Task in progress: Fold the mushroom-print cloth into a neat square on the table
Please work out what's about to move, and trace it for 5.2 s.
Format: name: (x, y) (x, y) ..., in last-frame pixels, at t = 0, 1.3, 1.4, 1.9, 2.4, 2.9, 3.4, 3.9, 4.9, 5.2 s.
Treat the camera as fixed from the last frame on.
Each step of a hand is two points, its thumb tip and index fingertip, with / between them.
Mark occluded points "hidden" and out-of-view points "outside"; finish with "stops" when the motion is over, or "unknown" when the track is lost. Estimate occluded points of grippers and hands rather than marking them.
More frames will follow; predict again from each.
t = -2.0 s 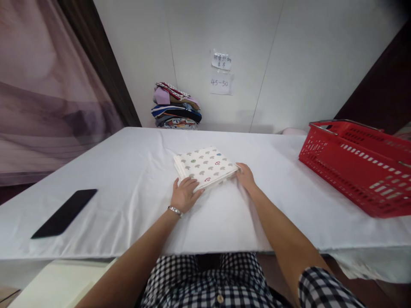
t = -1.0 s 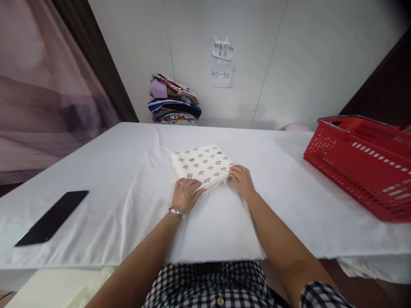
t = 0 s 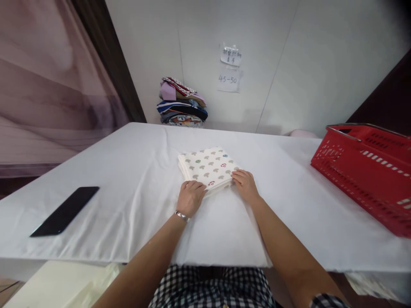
left hand: (206, 190)/(208, 189) (192, 167)/(188, 171) (189, 166)/(187, 169) (189, 162)/(185, 166) (186, 162)/(182, 164) (181, 162)/(180, 164) (191, 171)/(186, 176) unknown
right hand: (235, 178)/(230, 176) (203, 206)/(193, 197) stops

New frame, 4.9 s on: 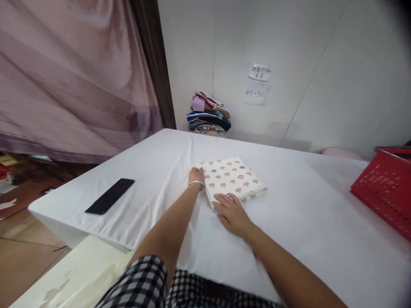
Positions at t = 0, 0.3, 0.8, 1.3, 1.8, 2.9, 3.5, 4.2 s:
white mushroom-print cloth: (232, 178) (232, 178) (229, 178) (227, 180) (227, 180) (236, 177) (243, 183) (244, 183)
left hand: (202, 168)/(201, 170) (208, 166)/(204, 160) (216, 177)/(212, 171) (209, 180)/(207, 172) (208, 181)/(208, 172) (227, 194)/(230, 194) (226, 192)/(227, 197) (226, 193)/(220, 195)
right hand: (221, 214)/(212, 204) (221, 214)/(212, 204) (221, 215)/(212, 205) (226, 180)/(224, 171) (241, 176)/(248, 171) (245, 206)/(236, 194) (274, 211)/(259, 199) (233, 206)/(230, 197)

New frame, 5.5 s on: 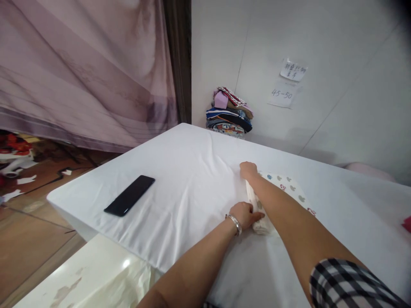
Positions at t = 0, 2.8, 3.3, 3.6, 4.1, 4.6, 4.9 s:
white mushroom-print cloth: (281, 194) (288, 213) (283, 203) (273, 201) (274, 201) (279, 201) (279, 202)
left hand: (263, 215)/(251, 219) (264, 214)/(249, 204) (262, 209)/(247, 193) (245, 203)/(235, 190) (278, 224)/(278, 213) (262, 223)/(262, 210) (266, 225)/(267, 217)

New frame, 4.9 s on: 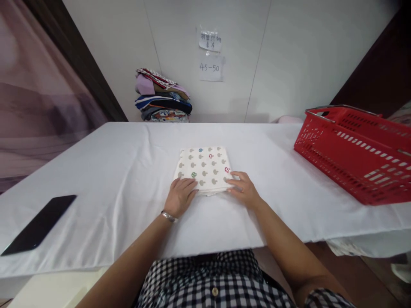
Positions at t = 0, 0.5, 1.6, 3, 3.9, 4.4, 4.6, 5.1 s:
white mushroom-print cloth: (204, 169) (203, 169) (202, 169) (196, 166) (207, 140) (198, 167) (203, 168) (205, 169)
left hand: (196, 190)/(199, 184) (196, 189)/(200, 187) (191, 197)/(200, 186) (191, 182)/(193, 162) (181, 149)/(186, 151) (179, 173)/(179, 176) (195, 181)/(198, 185) (175, 184)/(177, 181)
right hand: (230, 189)/(227, 181) (230, 187)/(224, 183) (230, 179)/(233, 170) (223, 160)/(225, 156) (251, 174)/(245, 173) (232, 175)/(238, 169) (236, 158)/(240, 154) (231, 180)/(232, 173)

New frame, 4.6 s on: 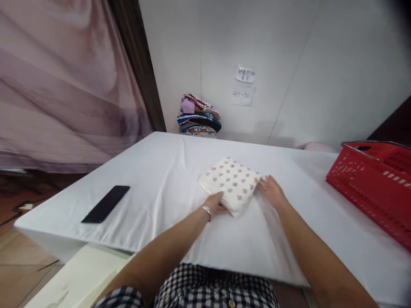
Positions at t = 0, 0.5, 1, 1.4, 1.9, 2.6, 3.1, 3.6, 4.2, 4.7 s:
left hand: (223, 193)/(225, 197) (207, 192)/(208, 189) (211, 192)/(211, 186) (209, 191)/(209, 186) (210, 195)/(212, 185) (214, 192)/(215, 188) (214, 192)/(215, 188) (217, 194)/(218, 191) (234, 205)/(237, 198) (253, 210)/(257, 202)
right hand: (264, 178)/(268, 174) (259, 199)/(259, 191) (253, 208)/(249, 203) (254, 210)/(248, 202) (255, 211)/(253, 203) (257, 210)/(254, 204) (257, 211)/(254, 206) (260, 210)/(257, 210) stops

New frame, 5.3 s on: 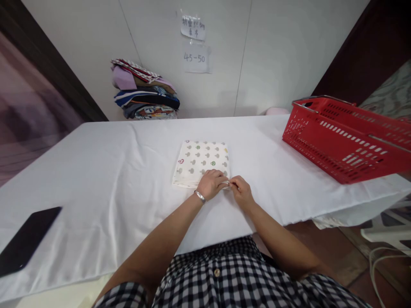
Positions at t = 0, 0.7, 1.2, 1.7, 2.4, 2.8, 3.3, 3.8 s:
left hand: (228, 184)/(228, 181) (227, 182)/(226, 184) (213, 184)/(213, 180) (207, 180)/(208, 180) (204, 184)/(203, 185) (210, 185)/(209, 181) (205, 182)/(209, 183) (195, 182)/(201, 181)

